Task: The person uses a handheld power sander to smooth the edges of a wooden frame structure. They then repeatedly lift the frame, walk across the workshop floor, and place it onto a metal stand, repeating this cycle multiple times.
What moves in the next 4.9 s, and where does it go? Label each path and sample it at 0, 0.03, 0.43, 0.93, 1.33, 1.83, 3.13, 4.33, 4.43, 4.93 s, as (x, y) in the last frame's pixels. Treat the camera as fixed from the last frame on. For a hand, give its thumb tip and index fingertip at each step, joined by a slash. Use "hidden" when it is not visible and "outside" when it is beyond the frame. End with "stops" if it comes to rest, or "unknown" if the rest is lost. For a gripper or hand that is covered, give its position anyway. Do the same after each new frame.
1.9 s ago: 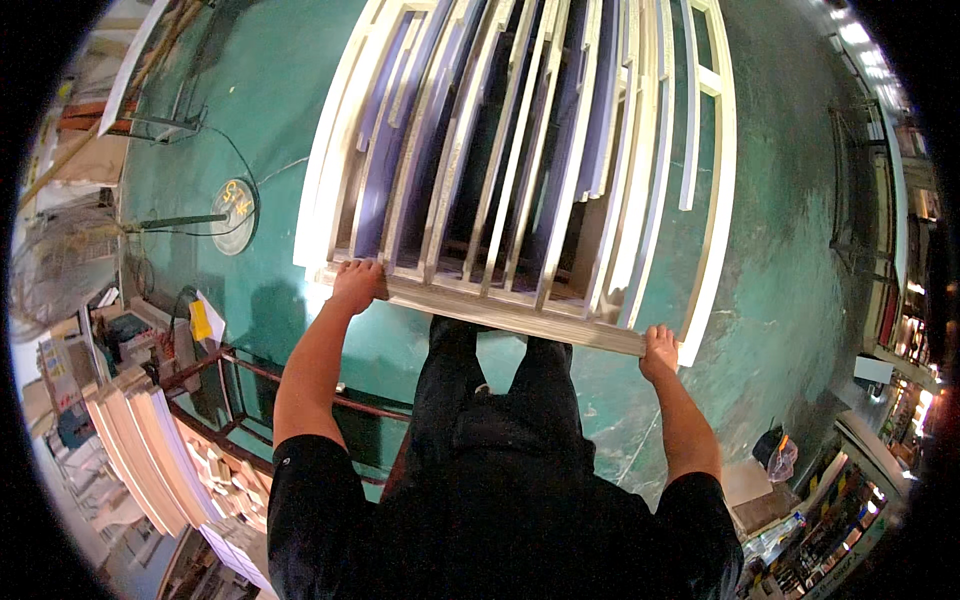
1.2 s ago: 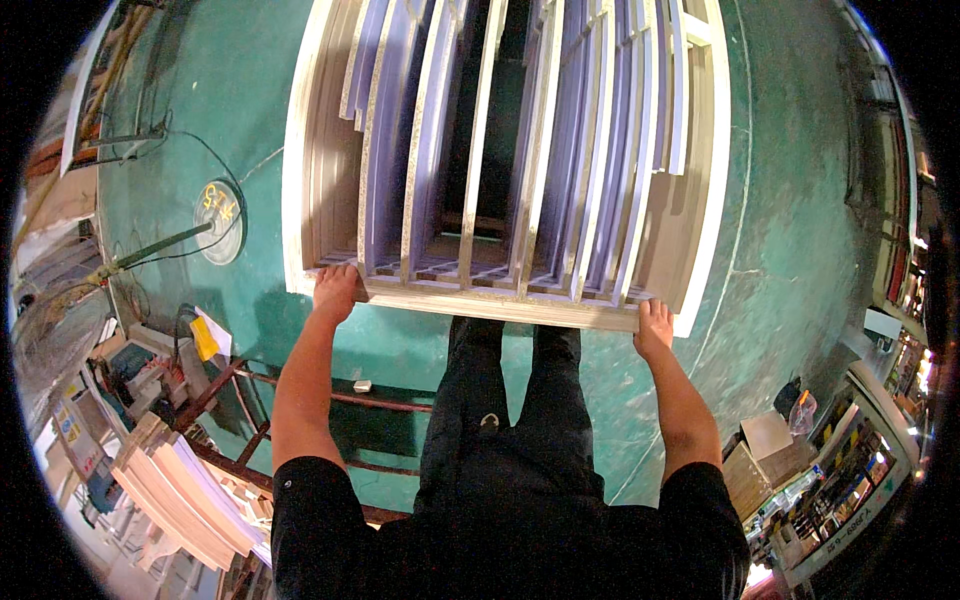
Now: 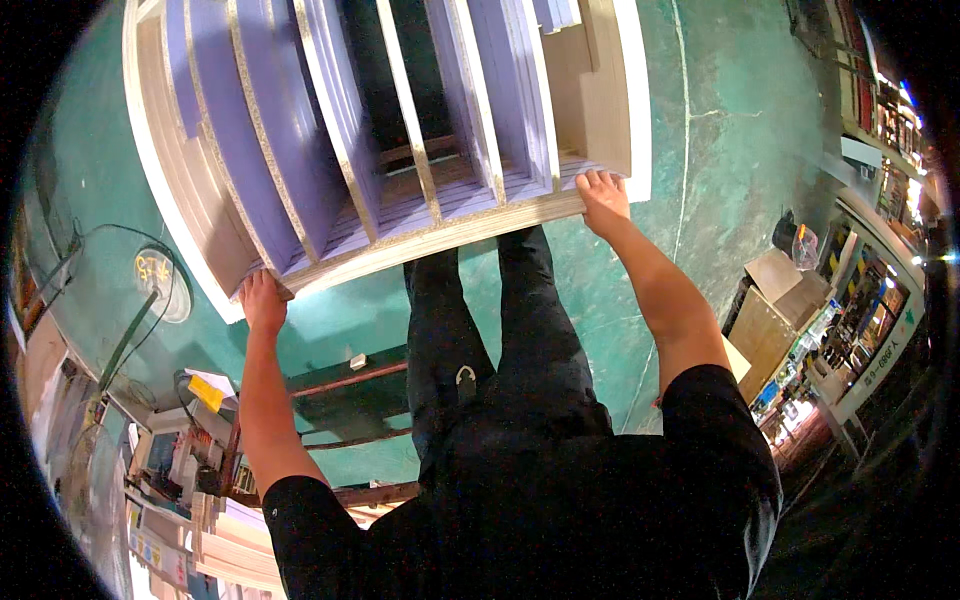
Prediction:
slatted wooden door frame: (393, 67) (392, 70) (380, 79) (346, 61) (384, 53) (380, 32) hidden hidden hidden hidden
left hand: (274, 293)/(268, 276) (273, 294)/(268, 277) (282, 292)/(275, 286) (239, 268)/(211, 262) (225, 274)/(202, 281) (228, 270)/(203, 275) (669, 276)/(664, 276) (689, 403)/(690, 401) (682, 414)/(682, 413) (652, 475)/(652, 474)
right hand: (592, 201)/(582, 183) (591, 202)/(581, 183) (591, 198)/(584, 178) (628, 163)/(656, 142) (616, 156)/(649, 148) (617, 160)/(651, 150) (638, 422)/(636, 421) (638, 509)/(637, 515) (628, 514)/(625, 522) (621, 527)/(614, 530)

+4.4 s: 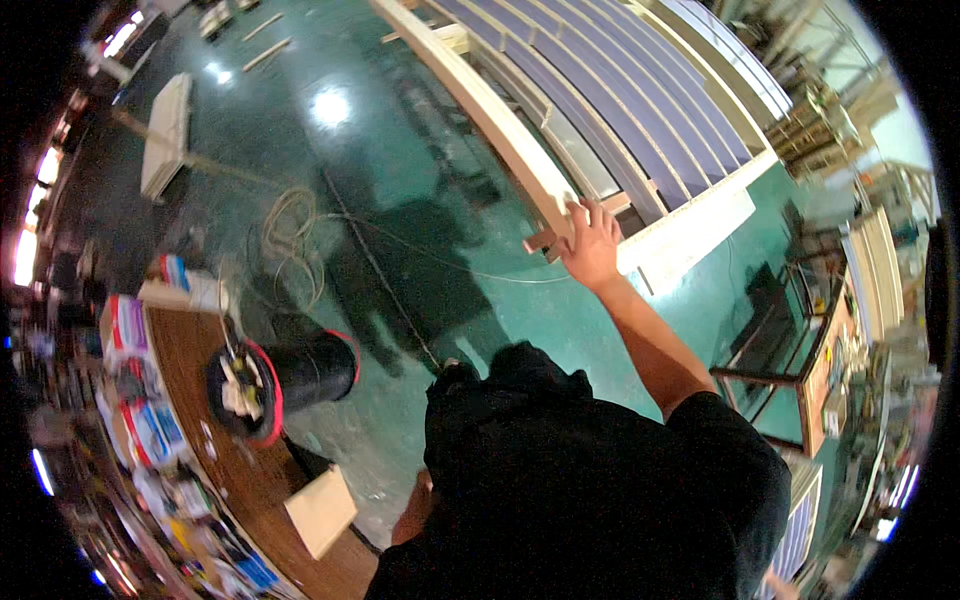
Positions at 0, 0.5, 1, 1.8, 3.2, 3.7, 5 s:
slatted wooden door frame: (600, 93) (600, 93) (600, 93) (600, 93) outside outside outside
left hand: (440, 464)/(440, 465) (302, 234)/(305, 237) (293, 201)/(293, 209) (254, 95)/(251, 100) outside outside outside
right hand: (558, 240)/(561, 209) (439, 98)/(453, 84) (333, 19)/(332, 17) outside outside outside (256, 35)/(256, 37)

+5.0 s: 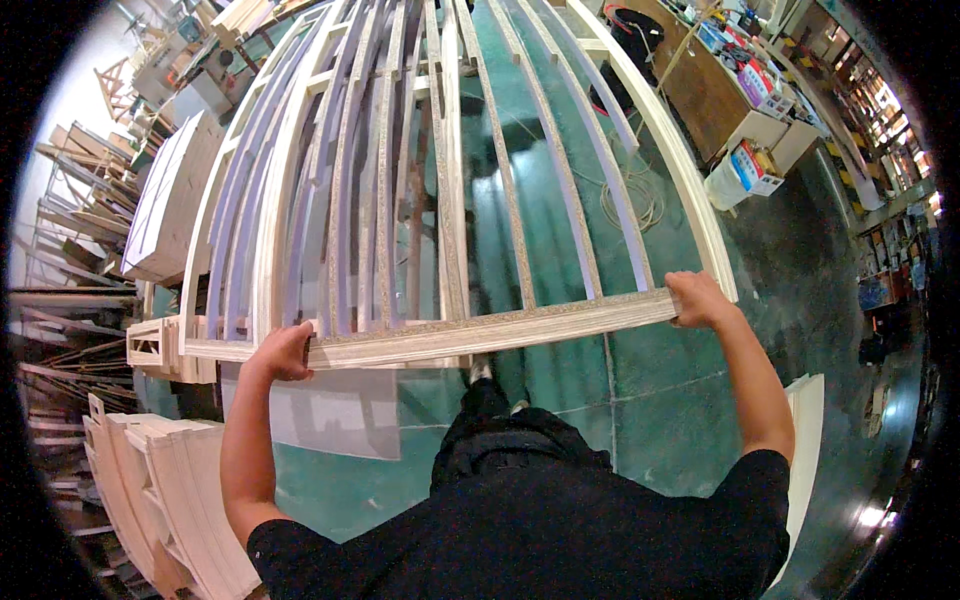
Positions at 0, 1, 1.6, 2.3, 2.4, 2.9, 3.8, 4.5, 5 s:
slatted wooden door frame: (465, 127) (506, 63) (506, 32) outside outside outside outside outside outside
left hand: (309, 373)/(305, 342) (393, 221)/(391, 198) (401, 106)/(402, 94) (425, 23)/(425, 18) (426, 17)/(426, 12) outside outside outside outside
right hand: (677, 319)/(677, 291) (696, 185)/(690, 174) (651, 104)/(647, 93) (607, 33)/(607, 26) (602, 26)/(602, 19) outside outside outside outside

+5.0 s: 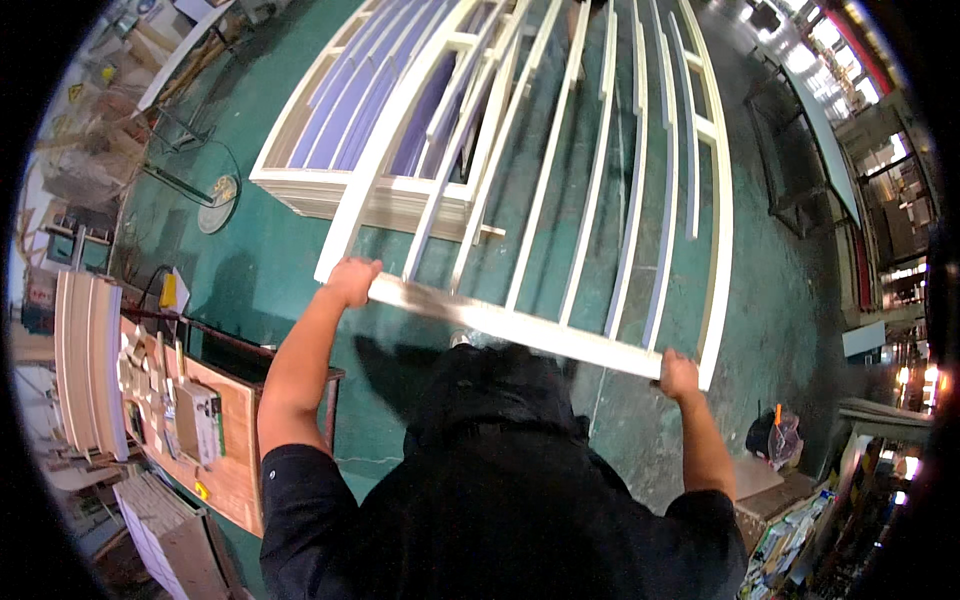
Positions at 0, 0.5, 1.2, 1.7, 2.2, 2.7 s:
slatted wooden door frame: (570, 127) (483, 52) (401, 60) (394, 80) (391, 83) (385, 85)
left hand: (357, 286)/(368, 271) (310, 214)/(321, 202) (255, 186)/(256, 180) (249, 191)/(257, 181) (250, 193)/(259, 182) (254, 181)/(254, 161)
right hand: (654, 377)/(669, 355) (586, 294)/(596, 271) (462, 232)/(470, 211) (450, 230)/(456, 207) (459, 228)/(460, 206) (480, 210)/(497, 183)

